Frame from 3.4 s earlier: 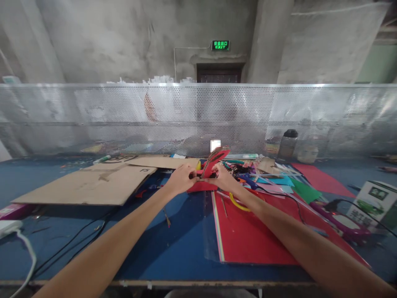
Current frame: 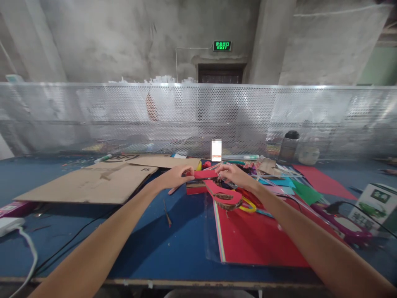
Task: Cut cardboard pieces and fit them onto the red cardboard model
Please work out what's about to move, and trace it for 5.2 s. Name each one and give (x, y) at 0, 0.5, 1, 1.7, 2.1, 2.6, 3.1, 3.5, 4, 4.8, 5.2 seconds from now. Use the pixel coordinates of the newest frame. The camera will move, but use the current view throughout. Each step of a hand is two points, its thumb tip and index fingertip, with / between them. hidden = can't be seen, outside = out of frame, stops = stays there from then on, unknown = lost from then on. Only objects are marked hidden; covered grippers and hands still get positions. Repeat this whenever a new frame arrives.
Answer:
red cardboard model with a long looped handle: (209, 182) (209, 182) (207, 180) (207, 179) (207, 179) (208, 179) (208, 179) (208, 179) (208, 178) (206, 177) (201, 168)
left hand: (194, 177)/(192, 177) (194, 177)/(193, 177) (194, 175)/(193, 176) (195, 175)/(193, 175) (194, 175)/(193, 175) (195, 175)/(193, 175) (194, 182)/(194, 176) (194, 181)/(193, 176) (194, 181)/(193, 176) (193, 173)/(192, 174) (190, 168)/(186, 170)
right hand: (219, 175)/(216, 175) (219, 175)/(220, 179) (221, 171)/(225, 175) (221, 175)/(224, 178) (218, 182)/(223, 182) (221, 178)/(219, 174) (216, 183)/(214, 173) (216, 182)/(214, 174) unknown

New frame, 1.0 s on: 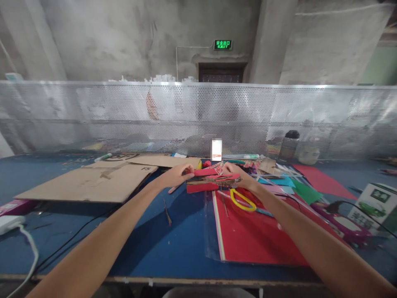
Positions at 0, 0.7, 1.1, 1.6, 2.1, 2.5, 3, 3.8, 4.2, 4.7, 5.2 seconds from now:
red cardboard model with a long looped handle: (207, 179) (207, 178) (207, 178) (208, 178) (208, 178) (208, 178) (208, 178) (206, 176) (201, 168) (202, 163) (210, 158)
left hand: (194, 175)/(193, 175) (195, 174)/(193, 175) (194, 174)/(193, 174) (195, 174)/(193, 174) (194, 181)/(194, 175) (194, 180)/(193, 175) (194, 180)/(193, 175) (193, 173)/(192, 173) (190, 167)/(186, 169) (192, 166)/(187, 170) (188, 160)/(190, 164)
right hand: (221, 170)/(225, 174) (221, 174)/(224, 177) (218, 181)/(223, 182) (221, 177)/(219, 174) (216, 182)/(214, 173) (216, 182)/(214, 173) unknown

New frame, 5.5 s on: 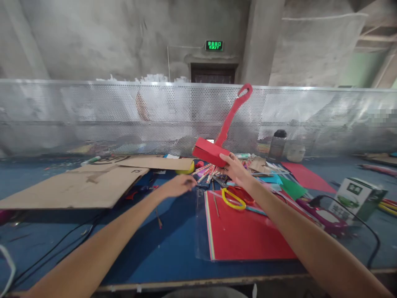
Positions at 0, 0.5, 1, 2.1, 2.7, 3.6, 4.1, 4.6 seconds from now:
red cardboard model with a long looped handle: (217, 145) (217, 146) (215, 146) (212, 148) (211, 149) (206, 154) (205, 157) (203, 160)
left hand: (197, 184)/(197, 186) (206, 191)/(208, 191) (208, 192)/(209, 193) (208, 202)/(207, 197) (212, 209)/(217, 211) stops
right hand: (221, 155)/(223, 154) (219, 156)/(224, 154) (218, 157)/(223, 154) (215, 159)/(220, 155) (215, 160)/(219, 156) (210, 165)/(215, 160) (208, 168)/(213, 162) (206, 170)/(211, 164)

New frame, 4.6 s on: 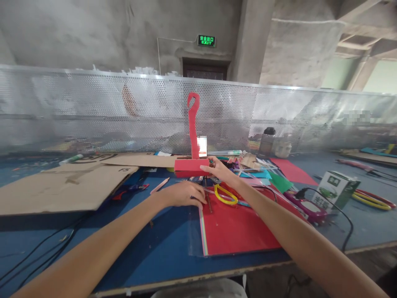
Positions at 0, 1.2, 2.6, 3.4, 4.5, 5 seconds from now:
left hand: (203, 208)/(208, 207) (201, 201)/(204, 206) (201, 201)/(208, 208) (203, 203)/(198, 206) (204, 211)/(208, 213) (204, 211)/(208, 213)

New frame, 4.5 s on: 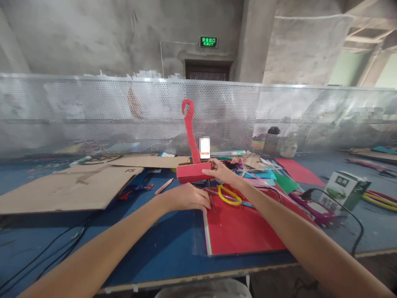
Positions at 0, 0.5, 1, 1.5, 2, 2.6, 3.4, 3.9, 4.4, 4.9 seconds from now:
left hand: (207, 211)/(211, 213) (208, 211)/(211, 213) (208, 213)/(211, 214) (208, 207)/(211, 213) (208, 219)/(214, 221) (212, 229)/(217, 233) (213, 230)/(217, 233) (212, 232)/(216, 233) (213, 231)/(216, 233) (213, 235)/(216, 234)

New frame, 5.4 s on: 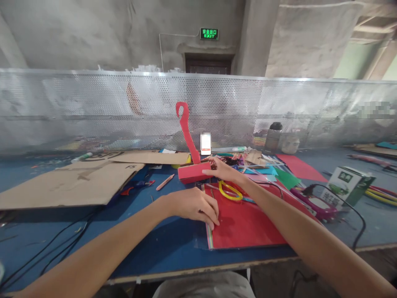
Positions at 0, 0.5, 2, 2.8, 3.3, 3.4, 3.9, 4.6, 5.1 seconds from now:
left hand: (214, 227)/(220, 231) (212, 230)/(217, 237) (208, 224)/(213, 230) (210, 243)/(212, 235) (209, 246)/(215, 235) (209, 245)/(215, 236) (212, 232)/(217, 238) (207, 248)/(216, 237) (206, 246)/(216, 237)

